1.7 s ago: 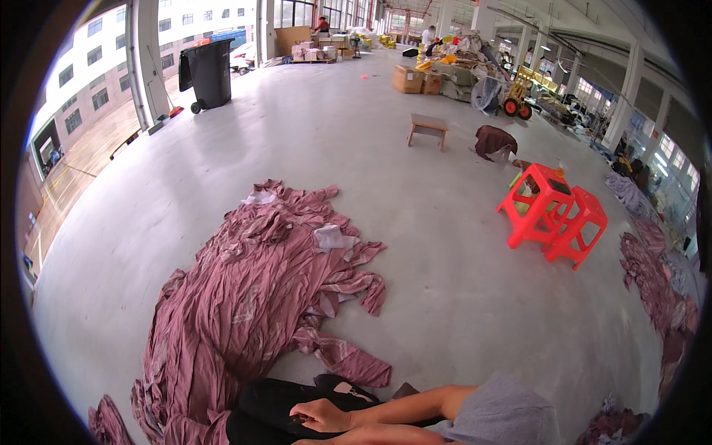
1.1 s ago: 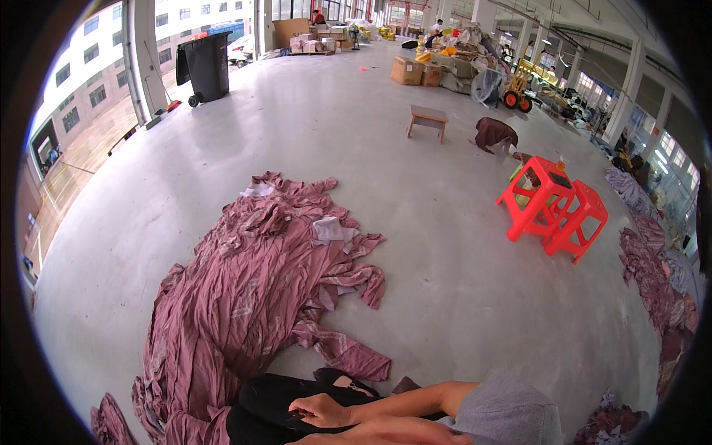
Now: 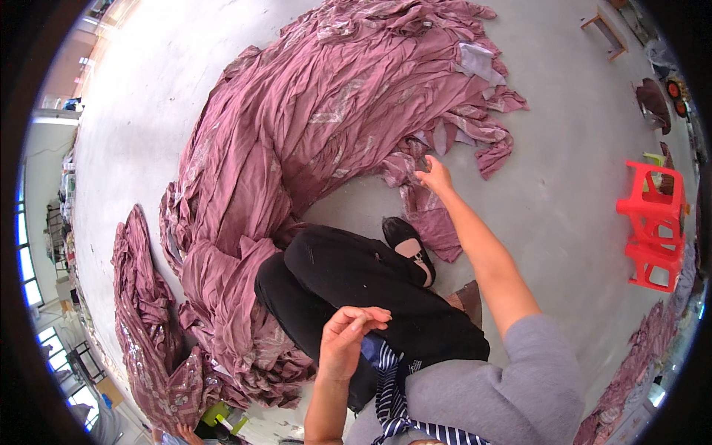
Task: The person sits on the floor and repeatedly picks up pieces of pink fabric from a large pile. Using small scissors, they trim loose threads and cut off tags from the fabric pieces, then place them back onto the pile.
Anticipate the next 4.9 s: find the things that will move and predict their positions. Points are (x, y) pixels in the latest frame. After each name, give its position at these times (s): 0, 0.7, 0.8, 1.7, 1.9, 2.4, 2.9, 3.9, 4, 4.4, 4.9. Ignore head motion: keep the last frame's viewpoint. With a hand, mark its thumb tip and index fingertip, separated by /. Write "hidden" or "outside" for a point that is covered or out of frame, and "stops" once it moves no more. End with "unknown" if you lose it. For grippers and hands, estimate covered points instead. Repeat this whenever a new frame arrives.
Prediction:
small thread snips: (424, 165) (410, 151) (408, 149) hidden hidden hidden (395, 213) (375, 235) (376, 255) (326, 359) (363, 435)
pink embroidered garment: hidden hidden hidden hidden (271, 129) (263, 146) (354, 163) (321, 320) (324, 316) (317, 322) (327, 331)
pink embroidered garment: (378, 139) (378, 139) (360, 134) (367, 121) (390, 174) (357, 156) hidden hidden hidden hidden hidden
left hand: (359, 319)/(369, 318) (351, 300)/(360, 297) (344, 296)/(352, 293) (330, 272)/(338, 269) (333, 272)/(340, 268) (341, 278)/(347, 273) (398, 276)/(393, 251) (295, 369)/(292, 357) (302, 369)/(301, 361) (279, 343)/(272, 332) (291, 339)/(263, 312)
right hand: (413, 173)/(423, 159) (419, 190)/(421, 185) (407, 154)/(408, 143) (409, 180)/(405, 178) (431, 266)/(425, 262) (303, 99)/(292, 94) (389, 229)/(399, 234) (354, 249)/(346, 235) (355, 264)/(352, 250) (335, 348)/(309, 349) (371, 429)/(359, 431)

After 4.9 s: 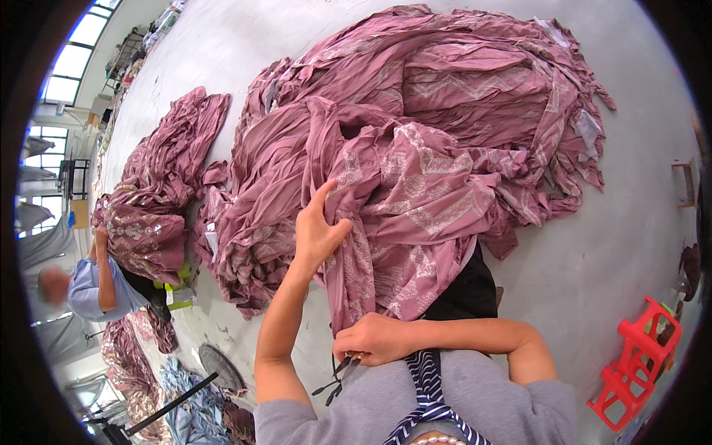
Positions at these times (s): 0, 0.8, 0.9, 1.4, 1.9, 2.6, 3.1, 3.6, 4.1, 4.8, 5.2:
small thread snips: (345, 363) (359, 313) (371, 296) (441, 188) (440, 187) (427, 220) (436, 201) (406, 205) (445, 187) (454, 181) (464, 203)
pink embroidered garment: (395, 228) (381, 219) (378, 222) (393, 249) (378, 259) (381, 262) (387, 259) (385, 261) (387, 261) (387, 262) (401, 263)
left hand: (344, 223)/(333, 185) (301, 167)/(311, 153) (293, 183)/(302, 175) (370, 277)/(368, 261) (392, 236)/(385, 215) (388, 213)/(379, 195) (378, 210)/(383, 196) (378, 202)/(381, 190) (379, 202)/(381, 191) (385, 217)/(372, 212) (392, 222)/(390, 205)
right hand: (357, 361)/(344, 356) (358, 318)/(344, 305) (373, 281)/(367, 270) (413, 199)/(412, 195) (406, 206)/(405, 190) (408, 200)/(405, 194) (415, 194)/(430, 174) (405, 219)/(419, 196) (431, 196)/(444, 178) (424, 192)/(422, 188) (430, 200)/(435, 204)

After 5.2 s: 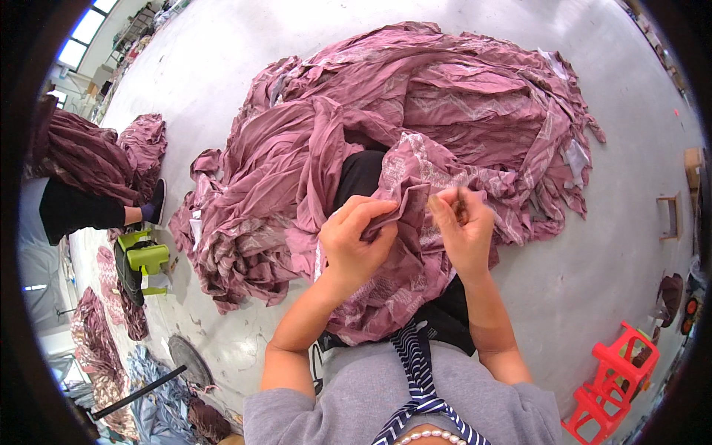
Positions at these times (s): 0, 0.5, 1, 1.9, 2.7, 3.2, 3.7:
small thread snips: (459, 207) (403, 221) (430, 190) (511, 184) (487, 188) (474, 197) (469, 199)
pink embroidered garment: (403, 254) (423, 229) (429, 200) (409, 242) stops
left hand: (389, 219)/(391, 202) (396, 207)/(398, 197) (366, 179)/(371, 176) (411, 170)/(421, 173) (428, 161)/(429, 169) (432, 161)/(432, 170) (434, 169)/(435, 174)
right hand: (428, 201)/(432, 206) (407, 229)/(402, 210) (420, 187)/(424, 180) (485, 182)/(479, 186) (479, 197)/(497, 179) (470, 208)/(484, 189) (466, 210)/(478, 190)

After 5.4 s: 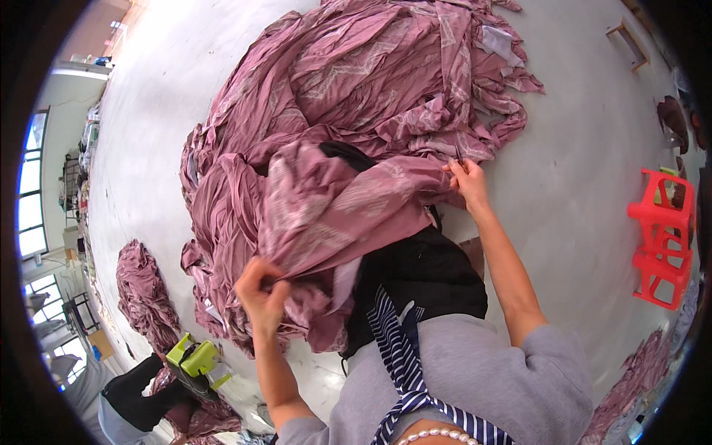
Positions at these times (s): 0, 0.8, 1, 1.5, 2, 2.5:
small thread snips: (461, 162) (434, 200) (431, 195) (401, 168) (382, 191) (407, 168)
pink embroidered garment: (339, 217) (332, 211) (323, 210) (298, 229) (291, 230) (291, 229)
left hand: (281, 280)/(278, 276) (356, 258)/(350, 249) (398, 214)/(399, 194) (357, 193)/(363, 193) (351, 188)/(354, 193) (351, 192)/(355, 195)
right hand: (449, 160)/(447, 166) (426, 197)/(428, 200) (413, 202)/(418, 205) (393, 180)/(388, 171) (382, 203)/(391, 183) (392, 184)/(394, 154)

